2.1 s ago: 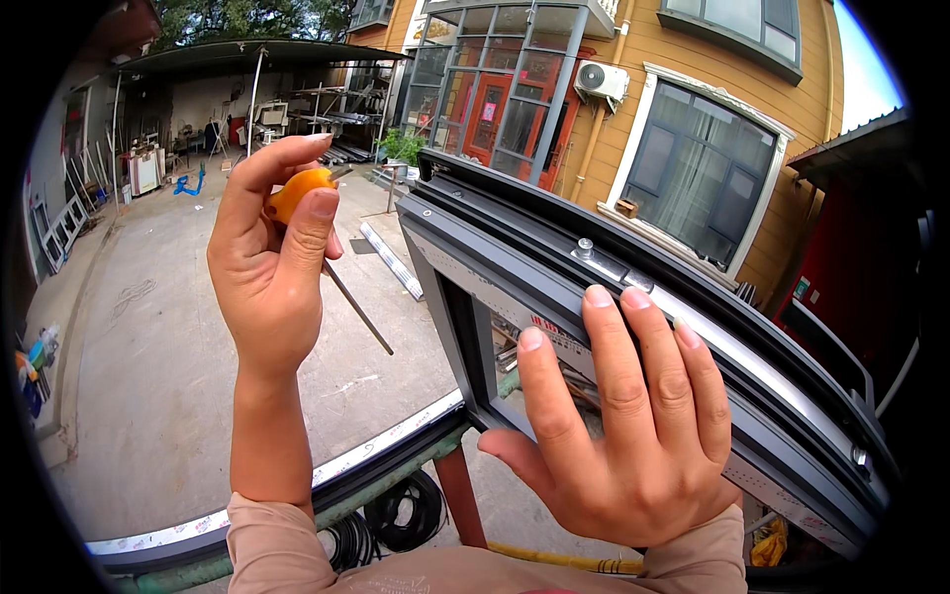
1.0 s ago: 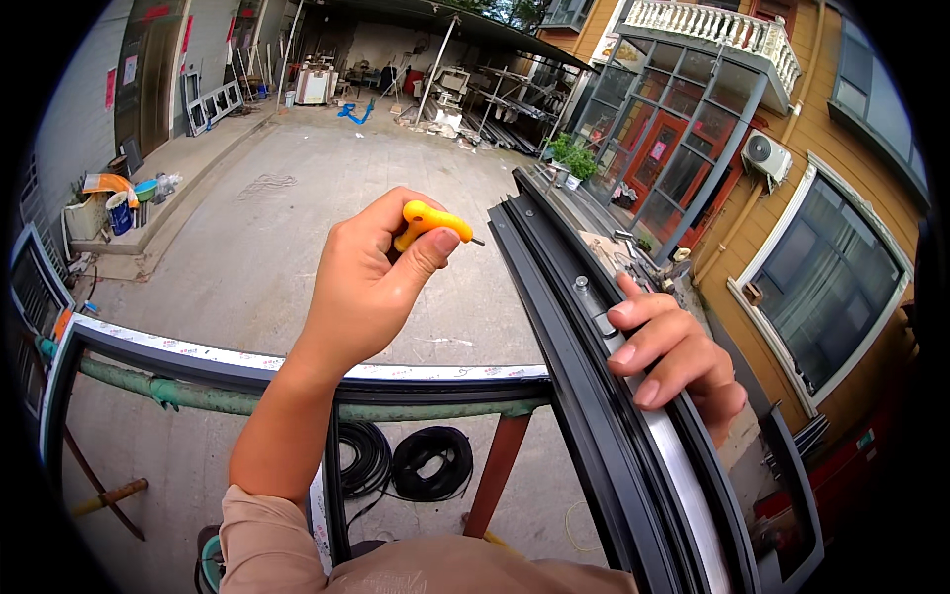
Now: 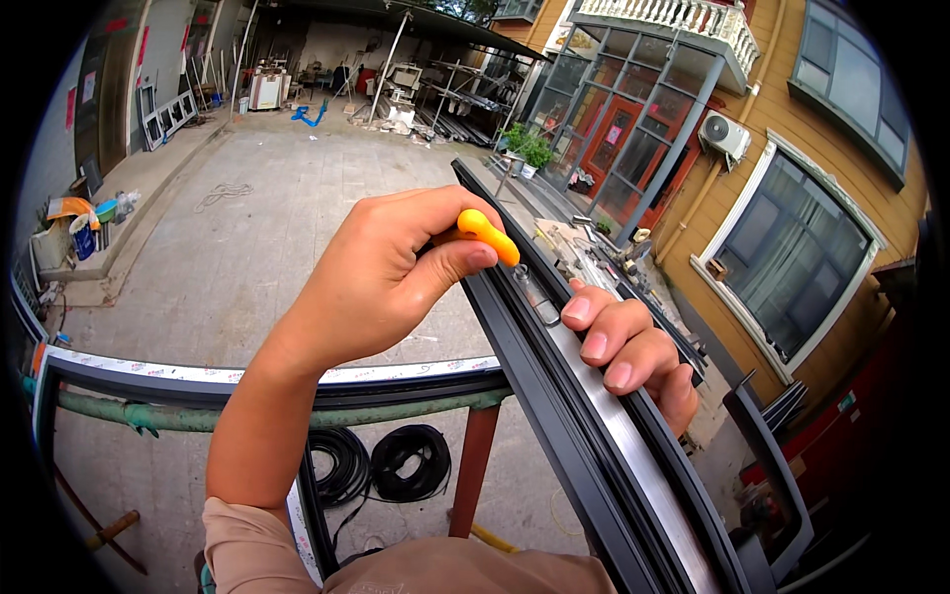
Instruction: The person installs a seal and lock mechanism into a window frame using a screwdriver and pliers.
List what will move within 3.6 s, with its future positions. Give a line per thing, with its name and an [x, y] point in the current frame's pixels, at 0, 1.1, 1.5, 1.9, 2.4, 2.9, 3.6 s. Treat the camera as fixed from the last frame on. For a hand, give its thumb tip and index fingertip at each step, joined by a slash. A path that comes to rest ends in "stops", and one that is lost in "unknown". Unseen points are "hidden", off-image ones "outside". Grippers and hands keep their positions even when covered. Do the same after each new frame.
yellow T-handle hex screwdriver: [484, 233] [501, 231] [495, 231] [488, 228] [498, 255] [519, 262] [510, 263]
left hand: [488, 255]/[485, 248] [522, 243]/[493, 237] [515, 244]/[482, 244] [509, 238]/[469, 265] [495, 228]/[463, 223] [516, 222]/[475, 233] [521, 214]/[484, 221]

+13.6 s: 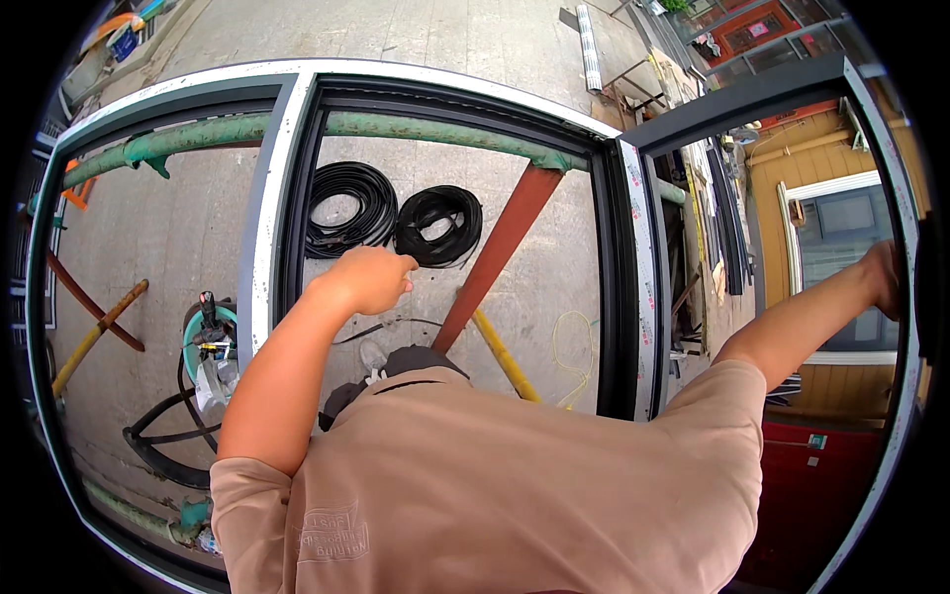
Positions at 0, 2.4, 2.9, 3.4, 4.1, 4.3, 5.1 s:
yellow T-handle hex screwdriver: hidden hidden hidden hidden hidden [383, 287] [390, 333]
dark grey aluminium window sash: hidden hidden hidden [735, 168] [727, 214] stops
left hand: [408, 289]/[410, 270] [389, 282]/[396, 279] [393, 275]/[401, 273] [400, 276]/[406, 274] [365, 293]/[399, 280] [361, 294]/[393, 278] [391, 350]/[402, 339]

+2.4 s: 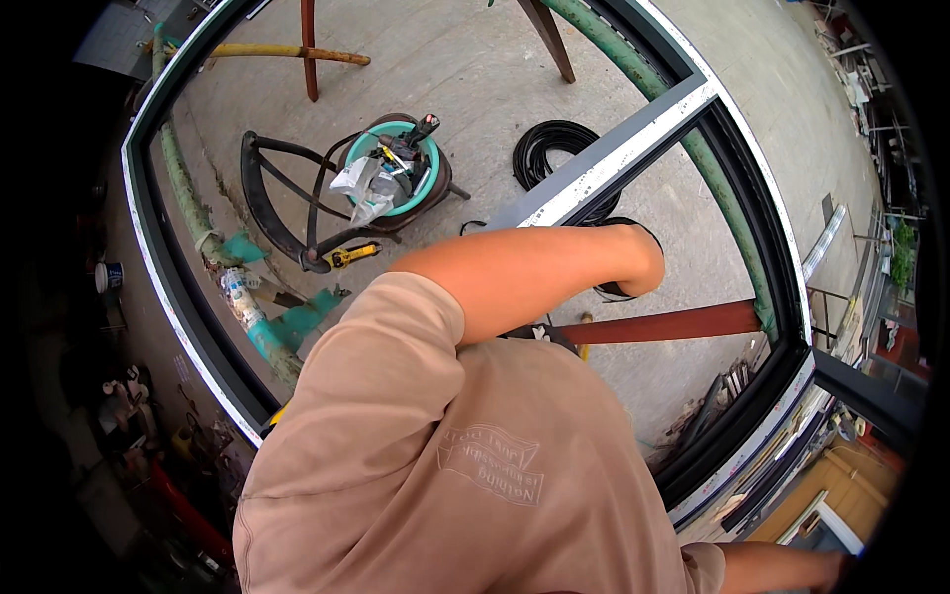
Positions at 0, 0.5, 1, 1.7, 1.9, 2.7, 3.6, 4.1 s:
yellow T-handle hex screwdriver: hidden hidden hidden hidden [611, 273] [562, 302] [400, 208] [371, 169]
dark grey aluminium window sash: hidden hidden [843, 443] [820, 464] [820, 464] [820, 464] hidden hidden
left hand: [619, 275]/[620, 277] [623, 274]/[624, 276] [627, 279]/[627, 281] [598, 264]/[621, 281] [596, 261]/[620, 275] [553, 314]/[564, 315] [399, 217]/[397, 201] [373, 174]/[368, 166]

